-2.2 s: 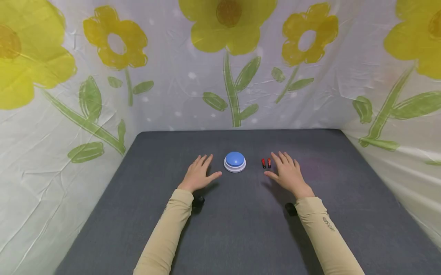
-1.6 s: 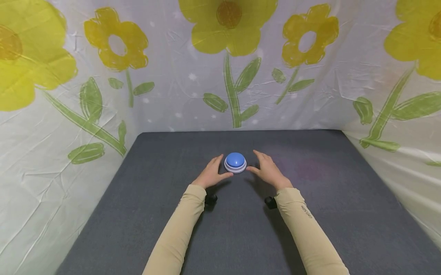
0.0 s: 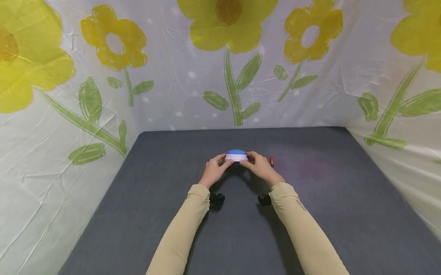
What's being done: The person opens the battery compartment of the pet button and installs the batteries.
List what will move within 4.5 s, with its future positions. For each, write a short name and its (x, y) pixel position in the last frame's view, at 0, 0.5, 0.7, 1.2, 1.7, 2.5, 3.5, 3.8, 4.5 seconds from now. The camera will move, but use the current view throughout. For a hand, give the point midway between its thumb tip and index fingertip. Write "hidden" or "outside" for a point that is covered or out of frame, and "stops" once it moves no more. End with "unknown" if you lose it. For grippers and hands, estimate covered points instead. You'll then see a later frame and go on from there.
blue and white pet button: (236, 156) (236, 158) (237, 157) (238, 160) (238, 167) stops
white battery cover: hidden (235, 162) (237, 162) (238, 165) (238, 172) stops
left hand: (226, 157) (226, 156) (227, 159) (230, 161) (231, 167) stops
right hand: (239, 158) (241, 157) (242, 155) (243, 156) (243, 164) (242, 165) (236, 176) stops

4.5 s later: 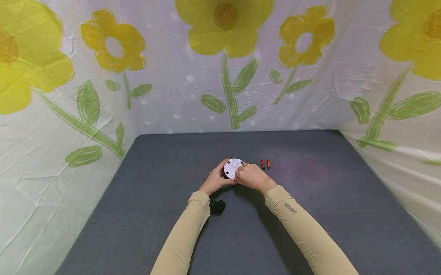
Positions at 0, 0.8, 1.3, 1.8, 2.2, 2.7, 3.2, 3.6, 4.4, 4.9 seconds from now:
white battery cover: (234, 173) (233, 172) (234, 173) (235, 174) (243, 170) (275, 166) (295, 170) (299, 171) stops
right hand: (234, 177) (234, 176) (232, 175) (232, 176) (240, 172) (272, 168) (291, 171) (295, 172) (291, 168) (272, 158)

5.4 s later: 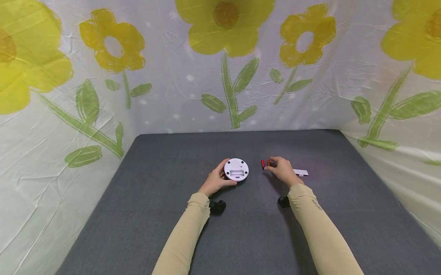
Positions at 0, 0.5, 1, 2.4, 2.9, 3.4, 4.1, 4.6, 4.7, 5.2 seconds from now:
red and black battery: (269, 163) (269, 164) (269, 165) (259, 159) (243, 166) (238, 172) stops
right hand: (263, 163) (263, 166) (264, 166) (257, 160) (241, 166) (237, 171) (235, 171) (240, 166) stops

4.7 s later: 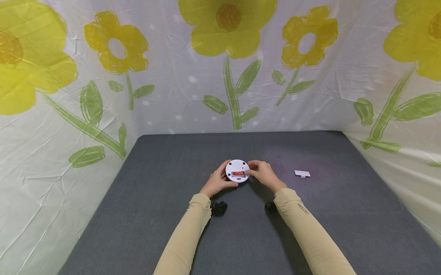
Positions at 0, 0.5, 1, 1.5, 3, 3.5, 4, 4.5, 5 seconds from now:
right hand: (242, 168) (241, 169) (241, 170) (241, 170) (260, 164) stops

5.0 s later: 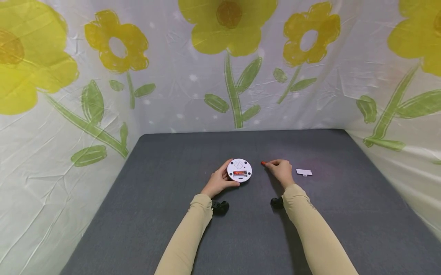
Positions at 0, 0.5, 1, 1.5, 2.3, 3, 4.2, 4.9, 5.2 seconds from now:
red and black battery: (265, 163) (258, 160) (254, 159) (248, 162) (236, 173) stops
right hand: (263, 165) (257, 159) (252, 156) (243, 160) (234, 173) (231, 175) (236, 167) stops

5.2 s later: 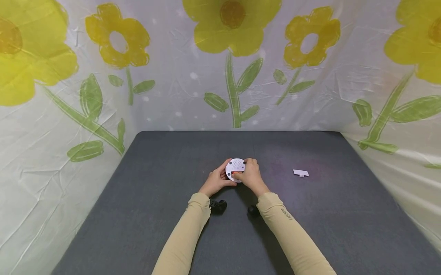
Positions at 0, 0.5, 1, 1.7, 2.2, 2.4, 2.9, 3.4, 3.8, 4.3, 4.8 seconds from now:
white battery cover: (301, 173) (301, 173) (301, 173) (301, 173) (301, 173) (301, 173) (301, 172) (300, 172) (301, 172) (292, 169) (274, 165)
right hand: (235, 168) (235, 167) (240, 168) (266, 169) (286, 170) (290, 170) (295, 171) (297, 174) (297, 175) (287, 171) (269, 168)

